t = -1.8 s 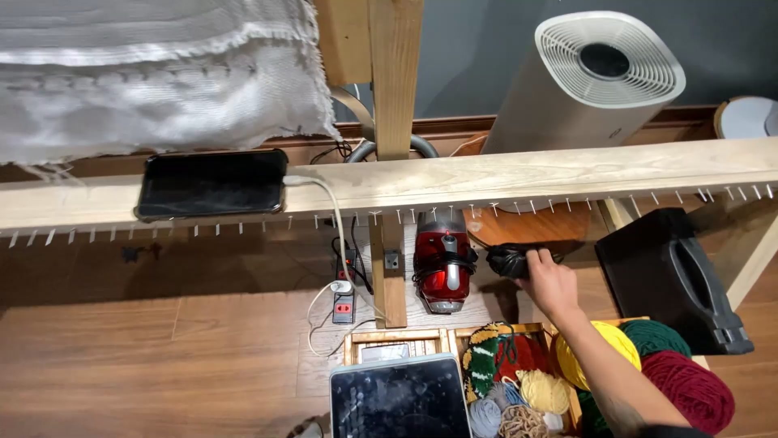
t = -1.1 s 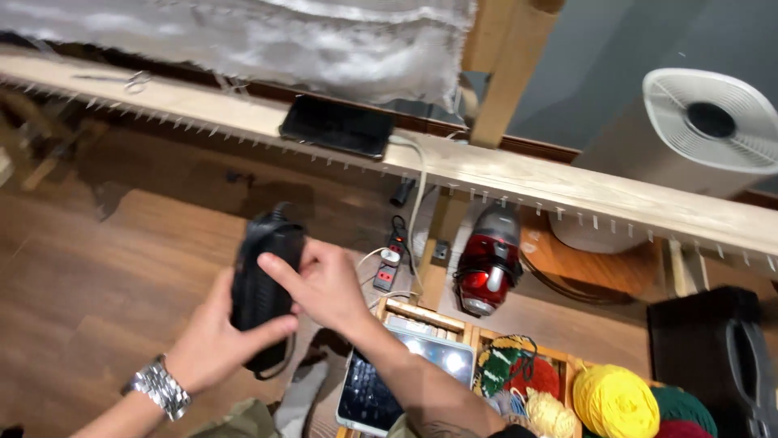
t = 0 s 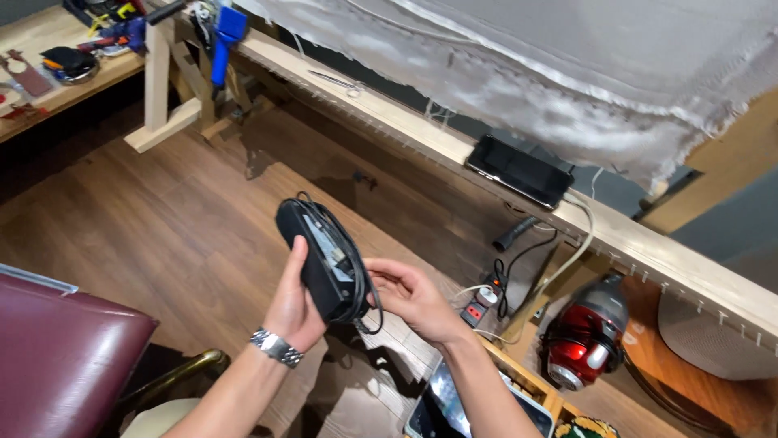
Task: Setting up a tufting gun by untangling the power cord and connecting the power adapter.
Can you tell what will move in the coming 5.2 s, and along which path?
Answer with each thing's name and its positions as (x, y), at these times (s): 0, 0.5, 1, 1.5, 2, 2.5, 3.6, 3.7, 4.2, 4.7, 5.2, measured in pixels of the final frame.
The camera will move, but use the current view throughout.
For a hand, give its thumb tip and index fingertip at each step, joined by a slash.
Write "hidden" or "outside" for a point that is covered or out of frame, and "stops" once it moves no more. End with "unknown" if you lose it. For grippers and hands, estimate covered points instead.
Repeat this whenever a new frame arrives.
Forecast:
black power adapter with cord: (321, 260) (302, 236) (318, 255) (291, 222) (292, 227) (281, 215) (309, 217) (313, 219) (317, 215) (315, 230) (266, 234)
left hand: (310, 236)/(350, 246) (292, 217)/(327, 222) (322, 229)/(346, 247) (278, 207)/(310, 211) (281, 222)/(321, 215) (265, 205)/(306, 194) (293, 203)/(348, 202) (298, 205)/(351, 206) (301, 203)/(351, 200) (297, 223)/(344, 209) (252, 229)/(293, 214)
right hand: (355, 296)/(350, 257) (370, 249)/(355, 250) (342, 245)/(321, 240) (305, 300)/(315, 277) (436, 216)/(435, 217) (465, 246)/(479, 243) (449, 268)/(467, 258) (449, 299)/(454, 289) (467, 322)/(472, 315) (474, 330)/(472, 329) (480, 310)/(481, 311)

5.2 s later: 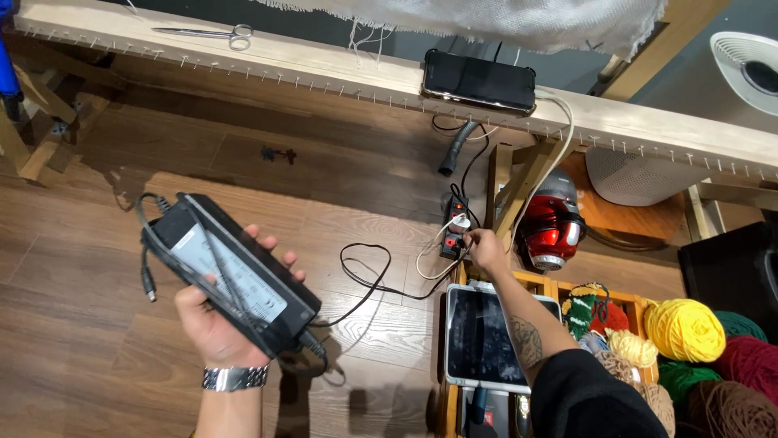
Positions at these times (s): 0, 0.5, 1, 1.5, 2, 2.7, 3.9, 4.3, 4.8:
black power adapter with cord: (231, 275) (247, 277) (287, 254) (303, 248) (333, 249) (356, 262) (419, 234) (450, 215) (410, 243)
left hand: (209, 279)/(253, 232) (225, 281)/(265, 233) (269, 257)/(302, 220) (283, 243)/(319, 215) (317, 240)/(347, 210) (374, 252)/(362, 239) (256, 245)/(261, 245) (297, 275)/(311, 277) (400, 263)/(394, 249)
right hand: (463, 238)/(463, 239) (459, 233)/(455, 232) (460, 238)/(454, 240) (471, 244)/(455, 233) (454, 240)/(455, 238) (434, 215)/(427, 204) (421, 208)/(408, 210) (457, 184)/(447, 187) (416, 209)/(406, 209)

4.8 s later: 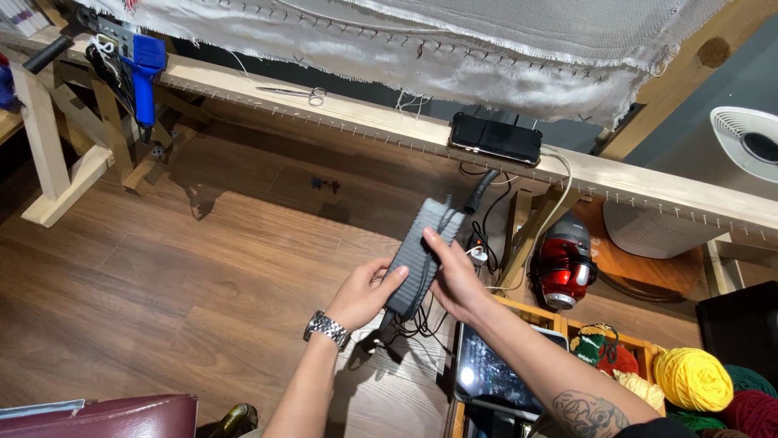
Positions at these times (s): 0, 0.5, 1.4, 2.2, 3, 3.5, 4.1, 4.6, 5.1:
black power adapter with cord: (421, 258) (360, 245) (336, 222) (313, 240) (323, 218) (365, 151) (382, 292) (376, 285) (358, 334)
left hand: (410, 271)/(408, 262) (347, 256)/(336, 242) (318, 235)/(333, 219) (299, 243)/(326, 231) (368, 231)/(350, 207) (263, 204)/(270, 210) (191, 151)/(186, 142) (182, 160)/(182, 135) (161, 236)/(171, 241)
right hand: (427, 231)/(420, 232) (461, 213)/(462, 254) (430, 256)/(434, 274) (425, 214)/(428, 240) (358, 273)/(353, 191) (390, 212)/(401, 158) (404, 317)/(390, 284) (383, 309)/(377, 281) (377, 353)/(360, 330)

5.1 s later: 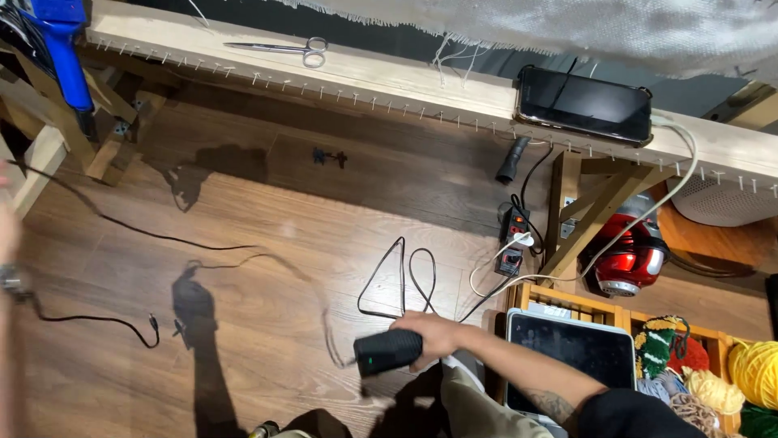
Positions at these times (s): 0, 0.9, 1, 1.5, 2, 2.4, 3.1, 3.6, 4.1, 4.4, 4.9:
black power adapter with cord: (391, 350) (428, 230) (441, 221) (462, 192) (471, 178) (482, 180) stops
left hand: (135, 243)/(149, 248) (157, 224)/(175, 221) (177, 219)/(196, 220) (251, 203)/(267, 206) (257, 203)/(272, 203) (267, 200)/(276, 181) (177, 178)/(197, 155) (305, 230)/(307, 225) (274, 208)/(283, 203) (252, 174)/(257, 169) (111, 67)/(131, 16)
right hand: (416, 371)/(391, 342) (426, 225)/(414, 224) (425, 214)/(428, 209) (467, 182)/(476, 157) (452, 190)/(472, 169) (430, 180)/(437, 171) (348, 229)/(363, 204) (377, 199)/(370, 226) (566, 243)/(550, 259) (575, 256)/(567, 271) (462, 270)/(451, 269)

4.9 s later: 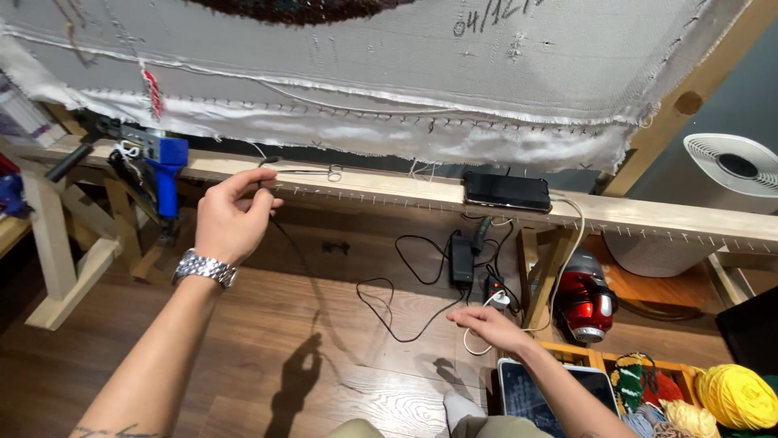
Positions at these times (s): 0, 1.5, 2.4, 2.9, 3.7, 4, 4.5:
left hand: (263, 196)/(276, 174) (459, 11)/(466, 33) outside outside outside outside unknown
right hand: (452, 314)/(444, 315) outside/(491, 6) unknown

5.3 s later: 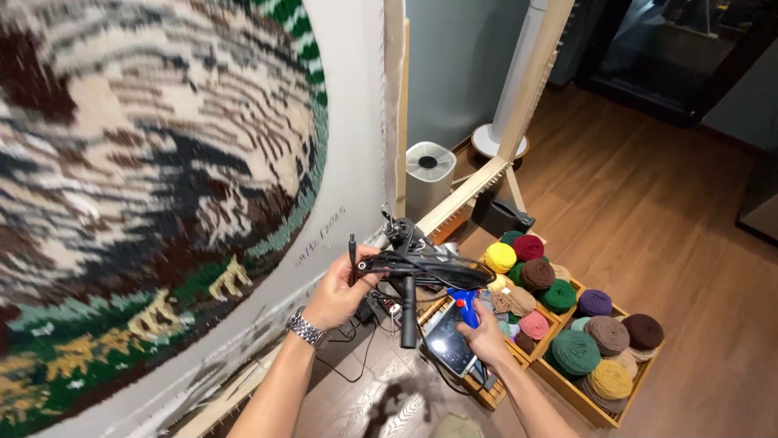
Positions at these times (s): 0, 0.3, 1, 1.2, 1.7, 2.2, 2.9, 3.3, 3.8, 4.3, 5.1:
tufting gun with blue handle: (428, 270) (423, 306) (416, 370) (383, 409) (327, 436) outside (346, 421) (319, 422) (280, 428) outside outside
coiled black cable: (428, 268) (385, 364) outside outside outside outside outside outside outside outside outside
small metal scissors: hidden hidden hidden (249, 380) (249, 380) (249, 380) (249, 380) (249, 380) (249, 380) (249, 380) (310, 328)
left hand: (380, 273)/(386, 260) (352, 356)/(355, 341) outside outside outside outside outside outside outside outside outside
right hand: (456, 321)/(475, 298) (445, 360)/(453, 336) (433, 417)/(439, 414) outside/(411, 432) outside outside outside/(388, 437) outside outside/(335, 436) (329, 377)/(313, 367) (333, 342)/(314, 324)

